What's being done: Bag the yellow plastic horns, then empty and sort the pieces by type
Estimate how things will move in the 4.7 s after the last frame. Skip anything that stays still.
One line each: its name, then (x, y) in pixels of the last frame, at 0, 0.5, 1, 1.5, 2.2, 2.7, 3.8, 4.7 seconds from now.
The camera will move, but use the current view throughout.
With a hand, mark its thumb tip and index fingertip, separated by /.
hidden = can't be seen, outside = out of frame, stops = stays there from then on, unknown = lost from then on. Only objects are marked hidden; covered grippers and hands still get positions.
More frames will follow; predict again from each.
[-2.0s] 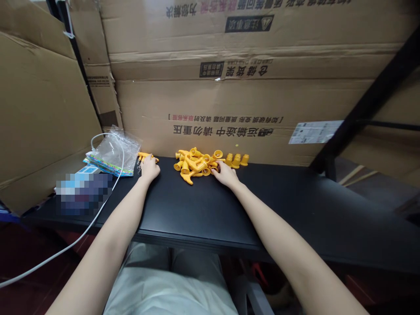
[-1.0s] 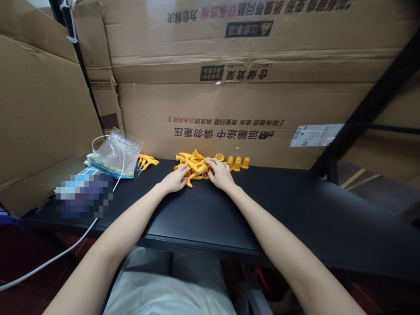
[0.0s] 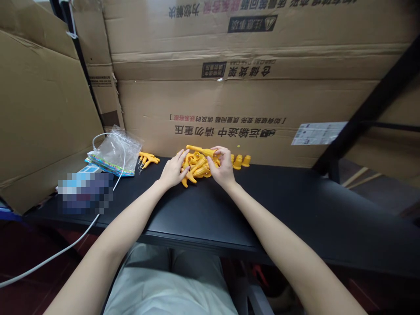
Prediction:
yellow T-handle corkscrew piece: hidden hidden hidden (176, 163) (184, 162) (186, 165) (185, 164) (158, 154)
yellow horn-shaped cap: hidden (180, 162) (187, 177) (189, 165) (199, 162) (199, 167) (201, 164) (243, 166)
yellow T-handle corkscrew piece: (195, 149) (216, 161) stops
yellow horn-shaped cap: (209, 153) (228, 169) stops
left hand: (189, 167)/(189, 151) (189, 170)/(189, 170) (185, 165)/(190, 157) (175, 164)/(175, 162) (181, 165)/(180, 156) (184, 169)/(184, 161) (183, 168)/(182, 161) (164, 162)/(164, 153)
right hand: (210, 157)/(211, 149) (191, 173)/(184, 163) (190, 175)/(182, 162) (189, 172)/(188, 162) (203, 165)/(198, 157) (199, 168)/(196, 164) (201, 167)/(200, 162) (241, 172)/(243, 172)

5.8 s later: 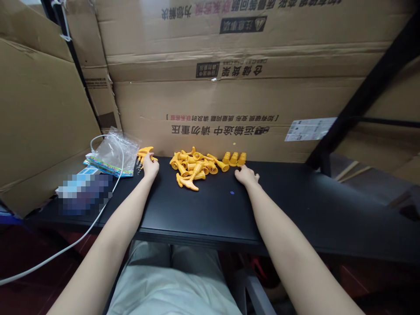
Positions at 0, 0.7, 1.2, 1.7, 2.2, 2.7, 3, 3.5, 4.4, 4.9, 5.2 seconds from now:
yellow T-handle corkscrew piece: (213, 158) (213, 158) (214, 158) (196, 146) (182, 162) (183, 163) (183, 163) (184, 163) (162, 155) (149, 155) (145, 152)
yellow horn-shaped cap: (224, 166) (224, 166) (223, 166) (210, 154) (195, 163) (195, 163) (196, 163) (196, 163) (214, 154) (253, 163) (251, 167)
left hand: (154, 161)/(155, 154) (149, 168)/(150, 158) (153, 164)/(154, 158) (178, 162)/(180, 147) (175, 164)/(176, 157) (177, 166)/(178, 158) (178, 167)/(179, 158) (179, 168)/(180, 159) (165, 161)/(167, 157) (157, 163)/(153, 150) (154, 161)/(151, 150)
right hand: (237, 170)/(238, 167) (236, 169)/(236, 166) (220, 168)/(223, 163) (211, 161)/(207, 149) (193, 168)/(189, 160) (193, 167)/(192, 162) (195, 165)/(193, 162) (197, 166)/(193, 162) (212, 155)/(214, 152) (250, 162)/(254, 163) (250, 166)/(253, 166)

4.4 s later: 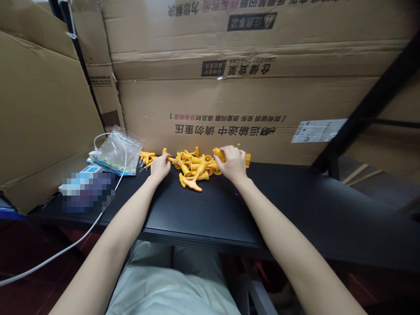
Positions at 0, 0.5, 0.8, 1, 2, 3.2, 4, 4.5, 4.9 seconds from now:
yellow T-handle corkscrew piece: (165, 155) (151, 154) (147, 151) (147, 150) (148, 154) hidden (148, 154) hidden hidden
yellow horn-shaped cap: (219, 154) (258, 164) (256, 168) (251, 166) (231, 164) stops
left hand: (168, 161)/(170, 157) (160, 163)/(156, 149) (157, 160)/(154, 149) (151, 158)/(153, 150) (151, 167)/(153, 156) unknown
right hand: (216, 156)/(218, 152) (255, 163)/(259, 164) (255, 167)/(258, 168) (248, 165)/(251, 166) (228, 171)/(227, 170) (215, 170)/(211, 163) (206, 171)/(192, 168) (205, 167)/(201, 163) (200, 167)/(198, 161)

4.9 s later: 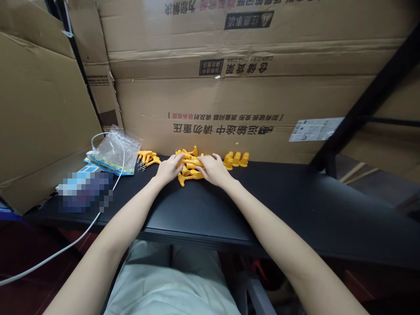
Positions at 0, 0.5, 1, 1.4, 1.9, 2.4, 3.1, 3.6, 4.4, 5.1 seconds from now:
yellow T-handle corkscrew piece: (185, 159) (186, 159) (171, 155) (152, 153) (142, 151) (139, 152) (141, 153) (141, 155) (145, 155) hidden
yellow horn-shaped cap: (198, 162) (200, 162) (230, 150) (246, 167) (235, 164) (235, 162) hidden hidden hidden hidden
yellow T-handle corkscrew piece: hidden hidden hidden hidden hidden hidden hidden hidden (215, 162) (204, 145)
yellow horn-shaped cap: hidden hidden hidden hidden hidden hidden hidden hidden (223, 165) (217, 154)
left hand: (182, 164)/(184, 156) (184, 165)/(187, 156) (170, 158)/(168, 153) (153, 156)/(154, 152) (150, 159)/(149, 150) (151, 160)/(150, 153) (149, 162)/(152, 156) (151, 162)/(152, 157) (152, 161)/(154, 158) (168, 157)/(167, 145)
right hand: (198, 166)/(196, 160) (199, 166)/(196, 160) (226, 151)/(227, 147) (244, 164)/(246, 165) (237, 170)/(237, 170) (236, 167)/(235, 168) (217, 164)/(215, 165) (215, 165)/(212, 166) (220, 167)/(222, 164) (216, 158)/(213, 146)

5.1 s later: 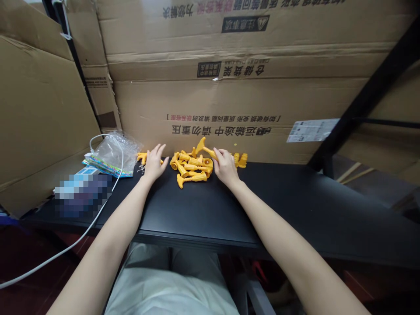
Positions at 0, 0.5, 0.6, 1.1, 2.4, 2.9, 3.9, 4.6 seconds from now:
yellow T-handle corkscrew piece: (202, 146) (182, 156) (183, 157) (185, 157) (185, 157) (184, 157) (184, 157) (175, 157)
yellow horn-shaped cap: (215, 155) (195, 161) (196, 161) (198, 162) (198, 162) (197, 162) (199, 161) (245, 148)
left hand: (167, 158)/(166, 146) (179, 162)/(182, 153) (179, 162)/(182, 154) (182, 167)/(183, 158) (182, 168)/(183, 160) (181, 169)/(182, 160) (182, 167)/(184, 159) (174, 162)/(173, 158)
right hand: (214, 159)/(212, 147) (196, 166)/(190, 157) (196, 166)/(192, 158) (198, 166)/(193, 161) (199, 165)/(195, 162) (198, 166)/(193, 162) (201, 163)/(195, 160) (241, 148)/(245, 145)

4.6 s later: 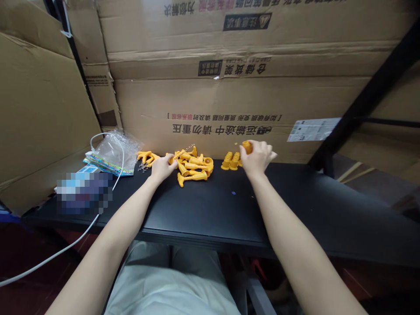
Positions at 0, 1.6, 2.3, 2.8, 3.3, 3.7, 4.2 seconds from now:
yellow T-handle corkscrew piece: (176, 156) (145, 154) (147, 154) (147, 154) hidden hidden hidden
yellow horn-shaped cap: (246, 147) hidden (242, 166) stops
yellow plastic horn with T-handle: (192, 177) (192, 177) (191, 176) (188, 173) (188, 160) stops
left hand: (175, 161)/(174, 157) (149, 160)/(151, 156) (152, 164)/(154, 159) (154, 165)/(158, 161) (182, 165)/(183, 155) stops

